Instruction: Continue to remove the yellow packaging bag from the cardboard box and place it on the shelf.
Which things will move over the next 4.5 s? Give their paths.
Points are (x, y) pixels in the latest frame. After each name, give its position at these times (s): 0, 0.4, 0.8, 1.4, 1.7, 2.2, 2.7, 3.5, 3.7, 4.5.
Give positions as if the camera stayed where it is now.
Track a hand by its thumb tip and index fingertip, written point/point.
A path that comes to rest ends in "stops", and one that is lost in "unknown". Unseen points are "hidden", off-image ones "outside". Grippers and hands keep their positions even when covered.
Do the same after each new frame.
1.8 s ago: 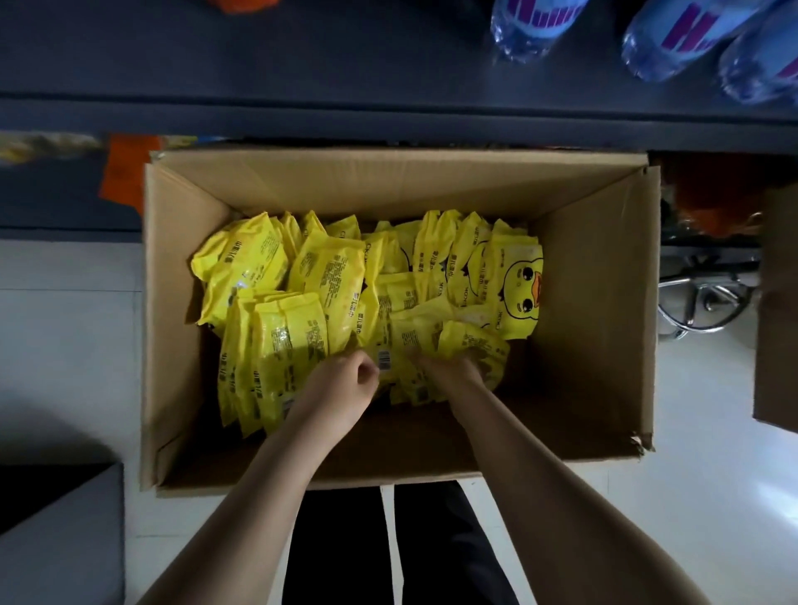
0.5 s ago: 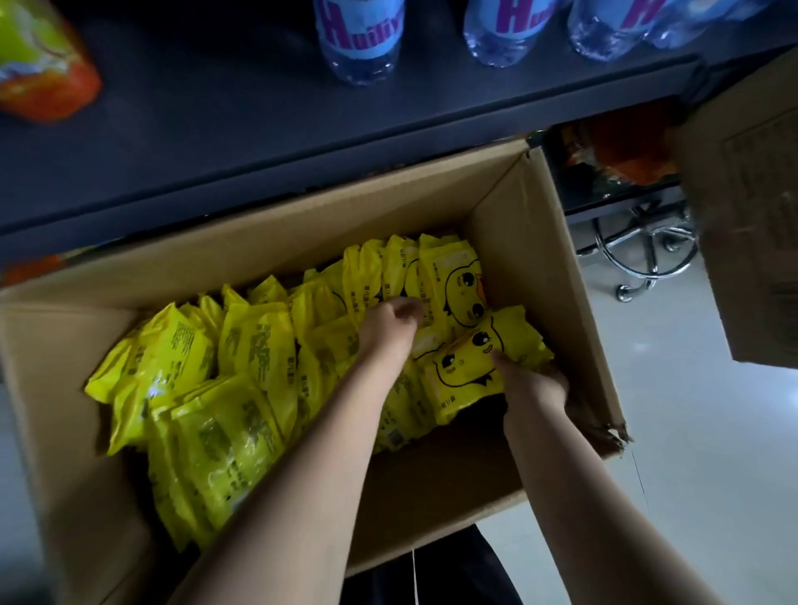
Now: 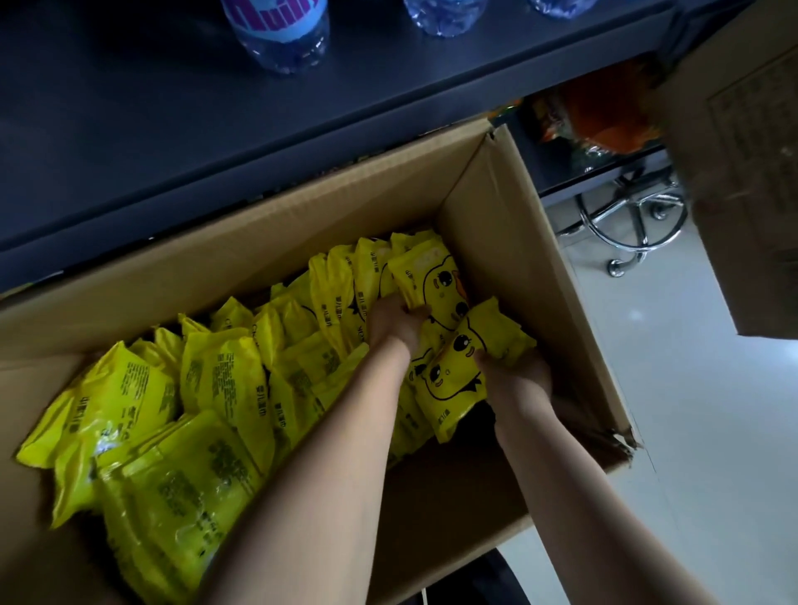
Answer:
yellow duck wipes pack: (469, 364) (459, 358) (396, 399) hidden hidden hidden hidden hidden hidden hidden
yellow duck wipes pack: (430, 287) (348, 318) outside hidden hidden hidden hidden hidden hidden hidden
left hand: (427, 301)/(417, 319) (337, 315)/(328, 320) outside unknown
right hand: (475, 342)/(496, 341) (461, 335)/(486, 331) (413, 349)/(421, 334) unknown

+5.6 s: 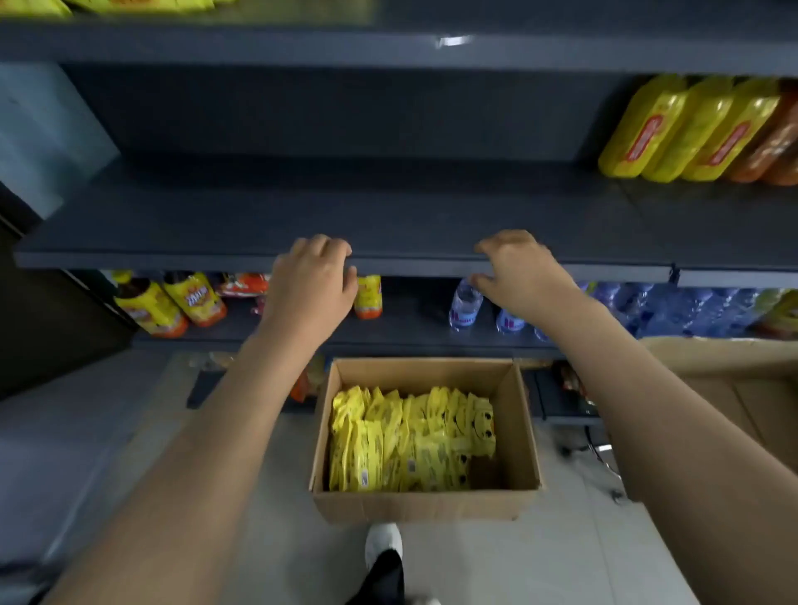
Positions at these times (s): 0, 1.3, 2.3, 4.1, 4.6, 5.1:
yellow duck wipes pack: (431, 462) (435, 468) (440, 475) (402, 445) (405, 440) (398, 421)
left hand: (353, 273)/(346, 258) (422, 457)/(437, 471) (431, 456)/(436, 459) (405, 429)/(392, 426) (401, 426)/(397, 424) (390, 403)/(377, 398)
right hand: (469, 277)/(481, 257) (460, 468)/(464, 469) (476, 432)/(477, 434) unknown

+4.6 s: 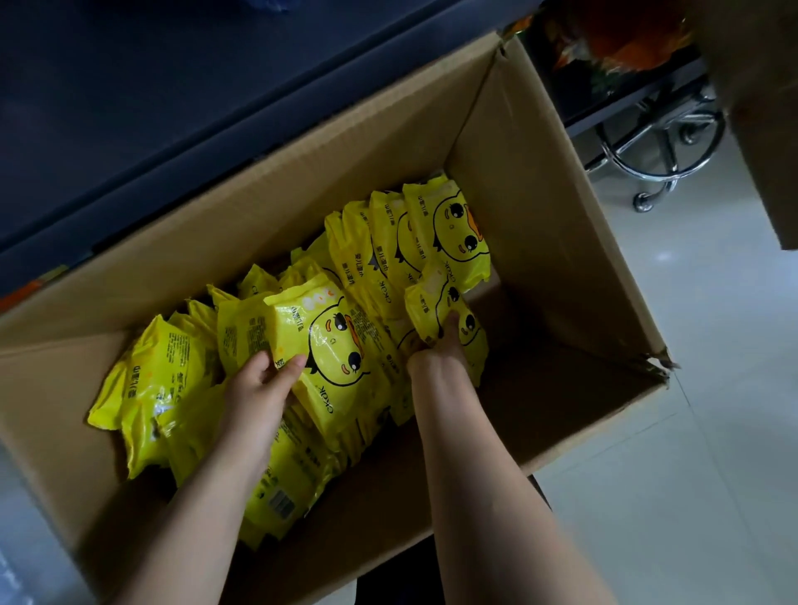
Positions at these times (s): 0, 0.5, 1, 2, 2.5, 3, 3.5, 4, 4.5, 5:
yellow duck wipes pack: (327, 352) (283, 352) outside hidden hidden hidden hidden hidden hidden hidden
left hand: (298, 351)/(292, 341) (233, 342)/(206, 330) unknown

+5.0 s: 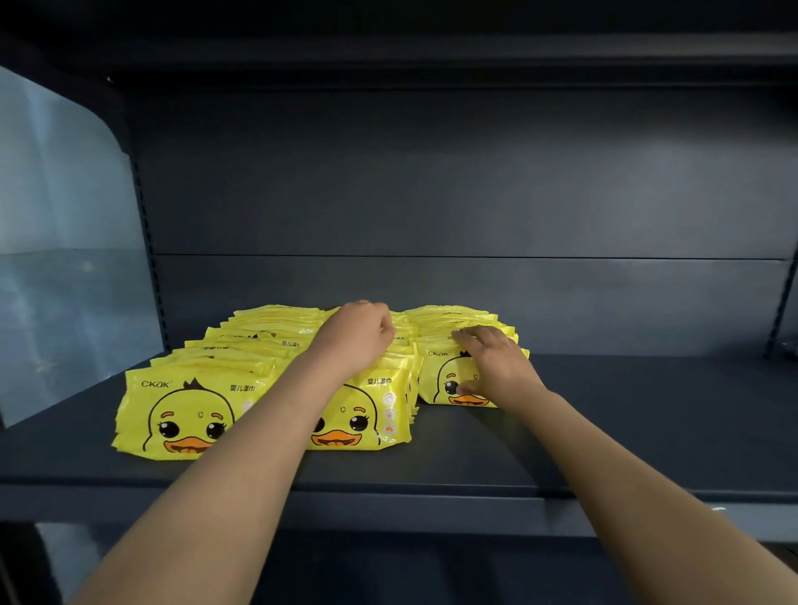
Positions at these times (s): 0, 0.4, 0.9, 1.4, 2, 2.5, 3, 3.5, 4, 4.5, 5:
left hand: (388, 322)/(390, 327) (407, 333)/(409, 335) (551, 490)/(529, 479) outside outside outside outside outside outside outside outside
right hand: (453, 384)/(453, 322) (485, 373)/(490, 330) (684, 503)/(676, 449) outside outside outside outside outside outside outside outside

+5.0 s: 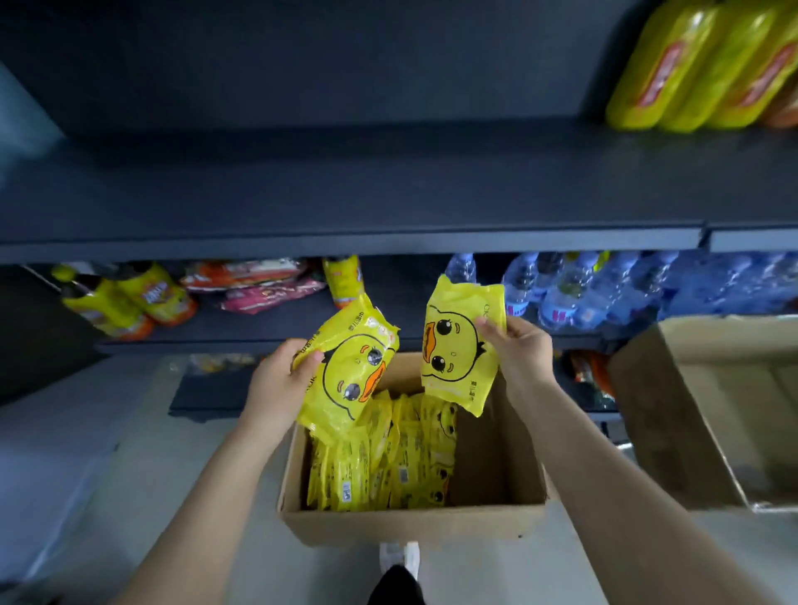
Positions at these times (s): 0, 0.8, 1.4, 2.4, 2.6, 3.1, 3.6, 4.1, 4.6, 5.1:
yellow duck wipes pack: (461, 344) outside outside outside outside outside outside outside hidden hidden
yellow duck wipes pack: (347, 368) outside outside hidden hidden hidden hidden hidden hidden hidden
left hand: (317, 347)/(318, 344) outside outside outside outside outside outside (198, 266)/(190, 248) (313, 420)/(312, 419) (383, 452)/(379, 453)
right hand: (477, 315)/(478, 319) outside outside outside outside outside outside (459, 249)/(476, 218) (422, 394)/(432, 381) (439, 443)/(446, 447)

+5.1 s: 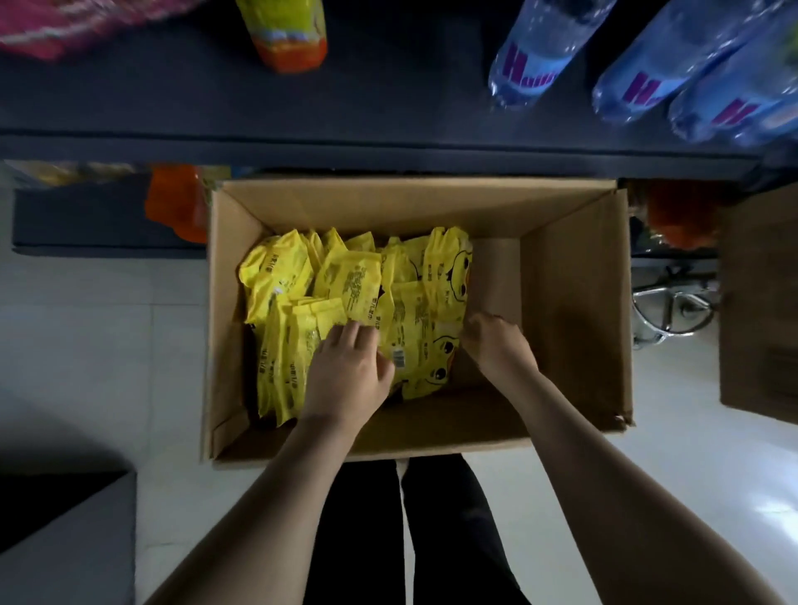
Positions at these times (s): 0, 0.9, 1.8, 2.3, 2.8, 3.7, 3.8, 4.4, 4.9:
yellow duck wipes pack: (455, 268) (458, 266) (487, 279) (501, 273) (518, 266) (529, 298) (533, 299) hidden hidden
yellow duck wipes pack: (434, 266) (434, 266) (454, 281) (469, 299) (468, 304) (387, 324) (375, 314) hidden hidden
left hand: (377, 356)/(369, 352) (380, 342)/(381, 341) (398, 354)/(409, 357) (423, 341)/(434, 340) (473, 299)/(461, 312) (364, 302)/(337, 286) (344, 285)/(316, 264) unknown
right hand: (460, 328)/(467, 329) (444, 282)/(446, 309) (489, 293)/(492, 291) unknown

